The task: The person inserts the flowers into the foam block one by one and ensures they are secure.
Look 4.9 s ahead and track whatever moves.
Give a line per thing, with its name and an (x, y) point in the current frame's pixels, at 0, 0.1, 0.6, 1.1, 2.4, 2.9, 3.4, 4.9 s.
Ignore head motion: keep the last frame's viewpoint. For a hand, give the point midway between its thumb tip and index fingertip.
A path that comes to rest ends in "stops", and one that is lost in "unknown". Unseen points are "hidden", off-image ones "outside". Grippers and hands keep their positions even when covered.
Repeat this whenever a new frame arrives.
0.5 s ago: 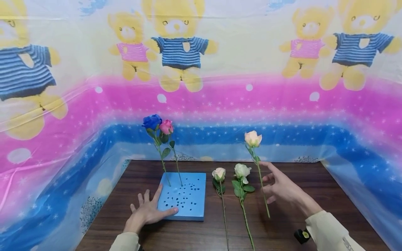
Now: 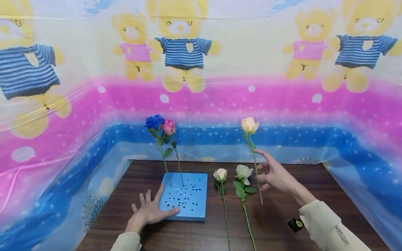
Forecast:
large peach rose: (254, 153) (253, 151) (244, 143) (231, 136) (200, 142) (196, 146) (195, 150) (189, 150)
right hand: (248, 161) (247, 159) (238, 153) (227, 147) (196, 151) (191, 154) (190, 158) (193, 157)

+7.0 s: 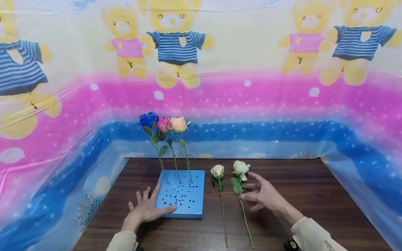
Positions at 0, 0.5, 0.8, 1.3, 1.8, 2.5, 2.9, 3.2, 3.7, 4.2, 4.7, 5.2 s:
white rose: (241, 198) (241, 198) (241, 198) (238, 198) (238, 198) (237, 197) (238, 195) (240, 193) (242, 187) (246, 163) (245, 144) (245, 131)
right hand: (239, 181) (237, 194) (235, 199) (234, 202) (235, 203) (235, 204) (235, 201) (236, 198) (238, 192) (243, 172) (242, 156) (240, 148)

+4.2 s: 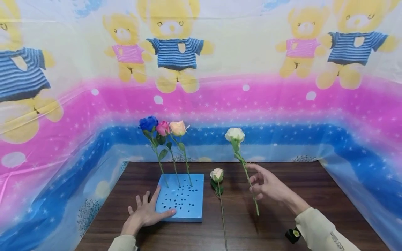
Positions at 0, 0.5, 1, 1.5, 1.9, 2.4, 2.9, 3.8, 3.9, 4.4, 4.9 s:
white rose: (244, 165) (243, 146) (243, 133) (240, 131) (239, 130) (227, 133) (212, 137) (180, 144) (177, 145) (165, 153) (159, 158)
right hand: (242, 175) (240, 159) (238, 151) (235, 150) (233, 150) (223, 154) (209, 156) (180, 162) (178, 164) (166, 168) (160, 172)

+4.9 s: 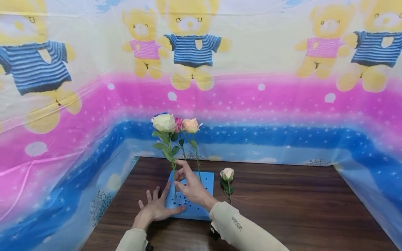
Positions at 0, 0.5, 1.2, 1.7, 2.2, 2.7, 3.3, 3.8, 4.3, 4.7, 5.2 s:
right hand: (172, 169) (173, 167) (170, 170) (168, 172) (171, 173) (172, 173) (176, 168) (186, 160) (212, 145) (236, 144) (246, 149)

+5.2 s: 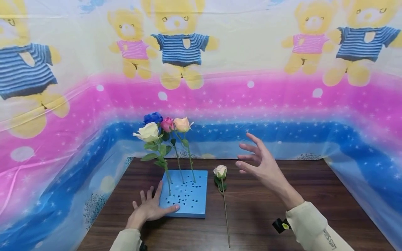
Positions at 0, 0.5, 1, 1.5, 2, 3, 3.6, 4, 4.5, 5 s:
small pale pink rose: (225, 199) (225, 199) (225, 199) (225, 199) (225, 199) (225, 199) (226, 200) (228, 199) (227, 195) (230, 190)
right hand: (236, 146) (235, 149) (234, 158) (230, 174) (224, 189) (221, 199) (221, 198) (223, 198) (223, 195) (225, 190)

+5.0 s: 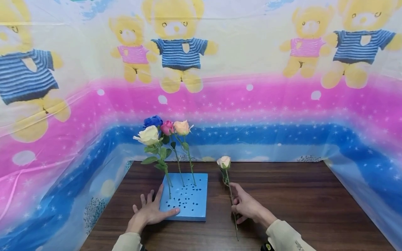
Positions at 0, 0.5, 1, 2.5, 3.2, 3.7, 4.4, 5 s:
small pale pink rose: (231, 192) (231, 186) (233, 168) (195, 151) (186, 158) (183, 162) stops
right hand: (225, 193) (226, 185) (227, 167) (191, 157) (182, 163) (181, 167) (180, 170) (181, 171)

